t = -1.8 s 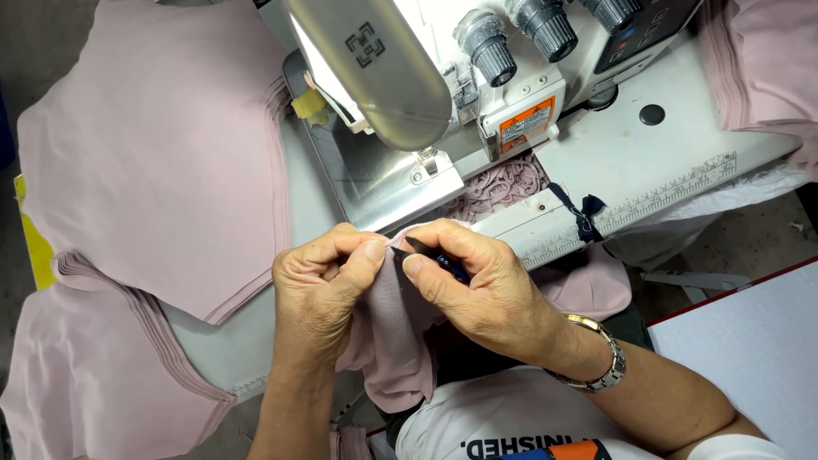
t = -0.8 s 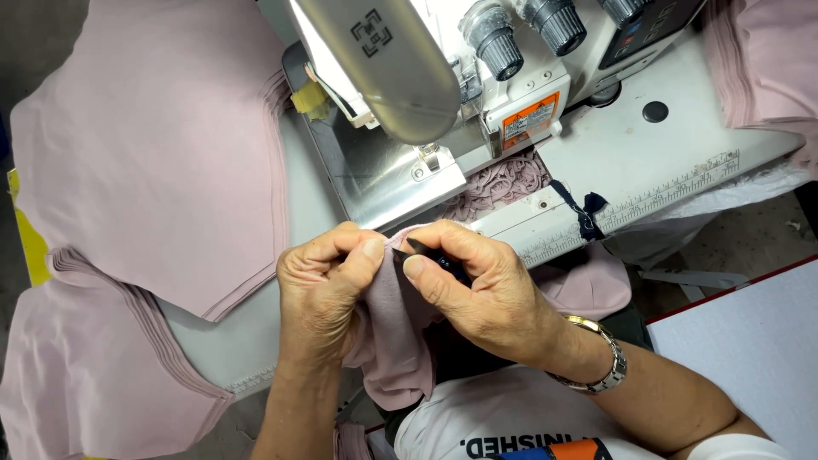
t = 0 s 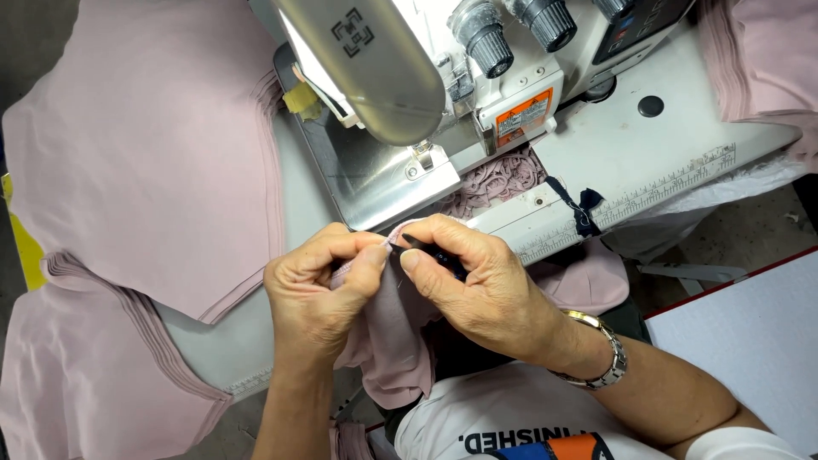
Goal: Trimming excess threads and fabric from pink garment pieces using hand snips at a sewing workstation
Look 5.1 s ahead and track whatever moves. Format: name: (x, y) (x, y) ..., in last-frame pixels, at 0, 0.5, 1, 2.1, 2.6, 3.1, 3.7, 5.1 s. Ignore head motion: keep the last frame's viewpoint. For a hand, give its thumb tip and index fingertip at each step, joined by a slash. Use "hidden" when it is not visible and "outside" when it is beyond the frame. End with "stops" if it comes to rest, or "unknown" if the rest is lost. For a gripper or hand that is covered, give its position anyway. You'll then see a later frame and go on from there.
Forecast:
black and blue thread snips: (432, 253) (461, 233) (488, 213) (467, 231) (461, 233) (473, 210) (480, 210) (422, 257)
pink garment piece: (394, 326) (393, 329) (395, 309) (382, 318) (377, 325) (384, 310) (386, 307) (378, 324)
left hand: (379, 248)/(386, 253) (387, 267)/(393, 281) (346, 269)/(361, 264) (342, 251)/(349, 249) (385, 264)/(390, 251) (365, 246)/(375, 248) (358, 262)/(373, 258) (366, 250)/(382, 247)
right hand: (406, 258)/(391, 248) (419, 265)/(400, 217) (434, 219)/(438, 234) (414, 244)/(417, 249) (404, 250)/(407, 254) (421, 222)/(425, 231) (422, 213)/(427, 220) (400, 266)/(390, 261)

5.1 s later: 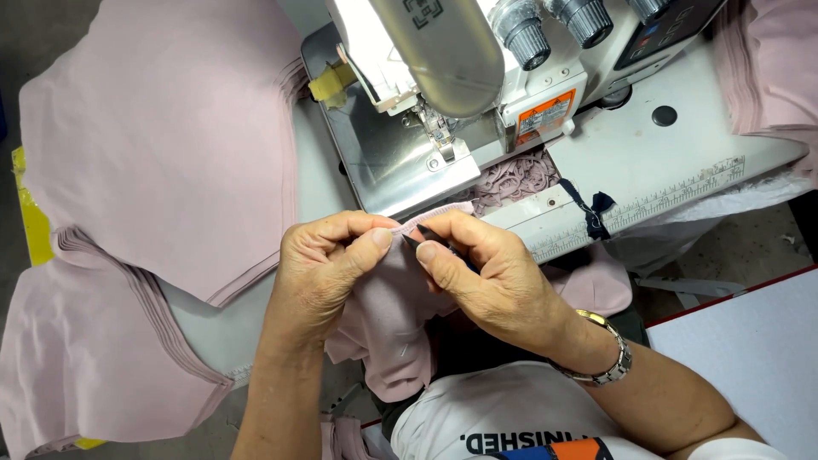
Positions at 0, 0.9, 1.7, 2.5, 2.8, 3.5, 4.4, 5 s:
black and blue thread snips: (442, 245) (445, 249) (445, 253) (446, 258) (445, 256) (453, 242) (464, 245) (455, 250)
pink garment piece: (394, 309) (399, 314) (399, 315) (399, 316) (401, 316) (407, 318) (424, 327) (413, 326)
left hand: (386, 236)/(401, 234) (395, 238)/(404, 239) (391, 240)/(401, 242) (390, 245)/(400, 247) (397, 244)/(404, 248) (412, 261)/(419, 257) (415, 262)/(418, 260) (403, 261)/(403, 262)
right hand: (421, 252)/(409, 248) (420, 250)/(408, 241) (420, 254)/(405, 242) (421, 257)/(408, 244) (421, 255)/(412, 247) (434, 250)/(439, 261) (429, 256)/(440, 263) (418, 260)/(421, 265)

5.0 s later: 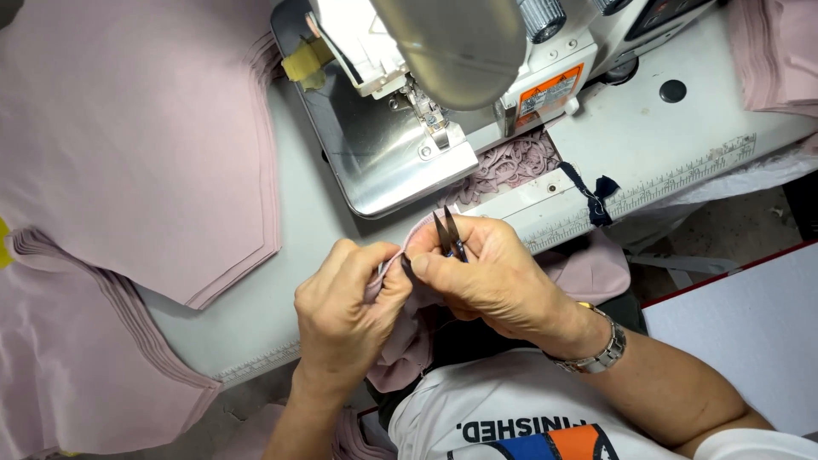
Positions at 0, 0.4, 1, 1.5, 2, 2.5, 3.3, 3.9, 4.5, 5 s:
black and blue thread snips: (452, 244) (451, 240) (449, 242) (444, 237) (471, 241) (481, 247) (471, 229) (456, 222) (457, 223) (445, 223)
pink garment piece: (409, 327) (415, 331) (415, 332) (416, 338) (403, 318) (395, 317) (401, 291) (402, 299) stops
left hand: (396, 257)/(396, 259) (399, 260)/(400, 260) (393, 260)/(399, 256) (405, 268)/(401, 269) (393, 291)/(387, 297) (393, 262)/(398, 268) (395, 197)/(399, 192) (405, 205)/(408, 195) (405, 211)/(405, 199) (402, 212)/(407, 206)
right hand: (412, 256)/(416, 261) (417, 259)/(425, 262) (413, 257)/(422, 260) (422, 276)/(423, 273) (430, 253)/(428, 246) (433, 248)/(431, 254) (452, 223)/(432, 215) (428, 215)/(408, 210) (424, 216)/(404, 207) (424, 222)/(416, 235)

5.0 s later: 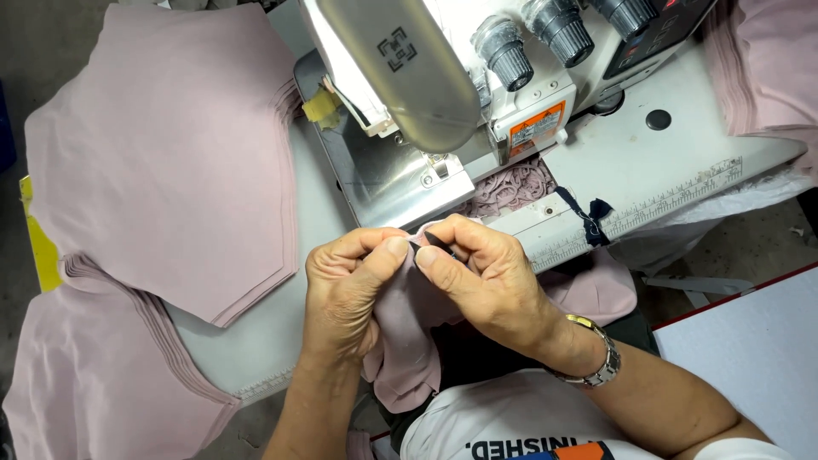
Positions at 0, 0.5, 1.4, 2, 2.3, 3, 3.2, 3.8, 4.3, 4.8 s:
black and blue thread snips: (441, 249) (449, 262) (459, 245) (451, 242) (448, 292) (414, 340) (392, 374) (391, 361) (452, 259) (487, 218)
pink garment piece: (404, 319) (404, 328) (416, 342) (417, 351) (409, 356) (388, 385) (374, 395) (353, 401) (373, 336) (402, 317)
left hand: (404, 239)/(408, 234) (409, 251)/(412, 245) (402, 267)/(414, 259) (409, 273)/(409, 272) (414, 333)/(412, 329) (385, 387)/(379, 390) (389, 388)/(385, 386) (352, 383)/(363, 377) (358, 292)/(368, 291) (393, 247)/(400, 235)
right hand: (422, 249)/(415, 260) (412, 253)/(411, 262) (422, 258)/(429, 263) (427, 277)/(428, 275) (421, 319)/(430, 320) (392, 353)/(389, 357) (378, 388)/(353, 370) (368, 385)/(360, 367) (400, 269)/(395, 271) (432, 230)/(430, 225)

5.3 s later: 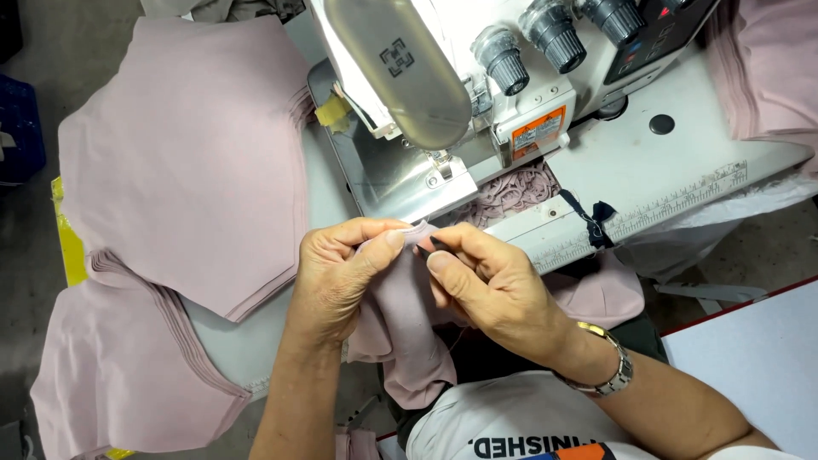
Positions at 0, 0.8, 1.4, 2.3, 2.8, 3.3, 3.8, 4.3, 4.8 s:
black and blue thread snips: (452, 256) (445, 247) (450, 256) (453, 266) (433, 268) (433, 258) (472, 258) (470, 253) (467, 261)
pink garment piece: (408, 317) (407, 316) (409, 317) (412, 326) (414, 333) stops
left hand: (401, 236)/(406, 226) (398, 242)/(402, 229) (405, 250)/(406, 241) (413, 263)/(413, 259) (417, 280)/(418, 272) (411, 286)/(415, 279) (409, 282)/(412, 280) (411, 288)/(416, 297) (427, 291)/(425, 284)
right hand: (434, 258)/(413, 250) (431, 248)/(412, 249) (425, 254)/(409, 249) (428, 263)/(423, 275) (426, 269)/(434, 297) (436, 260)/(436, 286) (428, 274)/(428, 262) (439, 278)/(441, 280) (432, 280)/(438, 280)

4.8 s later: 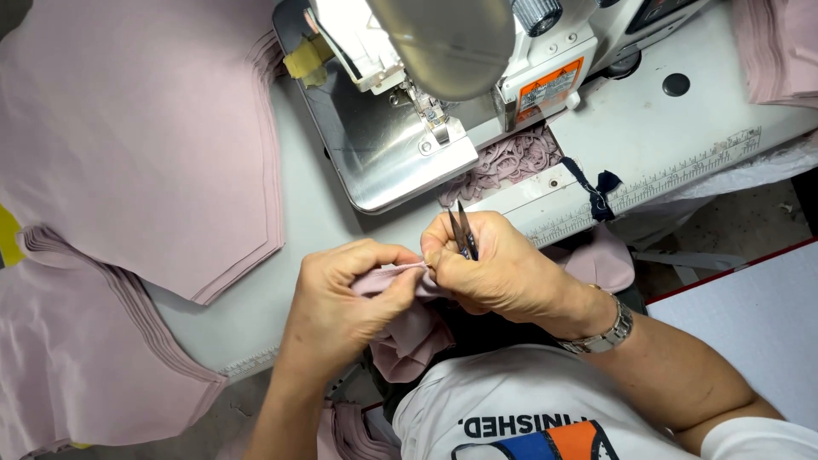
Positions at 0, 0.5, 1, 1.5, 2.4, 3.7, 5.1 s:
black and blue thread snips: (464, 238) (487, 220) (452, 234) (438, 271) (435, 246) (435, 254) (425, 253)
pink garment piece: (409, 319) (412, 313) (397, 315) (392, 311) (395, 320) (405, 324) (402, 326)
left hand: (421, 273)/(419, 265) (399, 286)/(400, 282) (385, 270)/(388, 277) (382, 251)/(391, 247) (374, 227)/(381, 235) (382, 236)/(388, 242) (390, 258)/(394, 257)
right hand: (425, 260)/(432, 259) (438, 236)/(440, 238) (411, 256)/(420, 259) (422, 275)/(410, 275) (411, 253)/(393, 248) (409, 247)/(389, 245) (416, 259)/(409, 272)

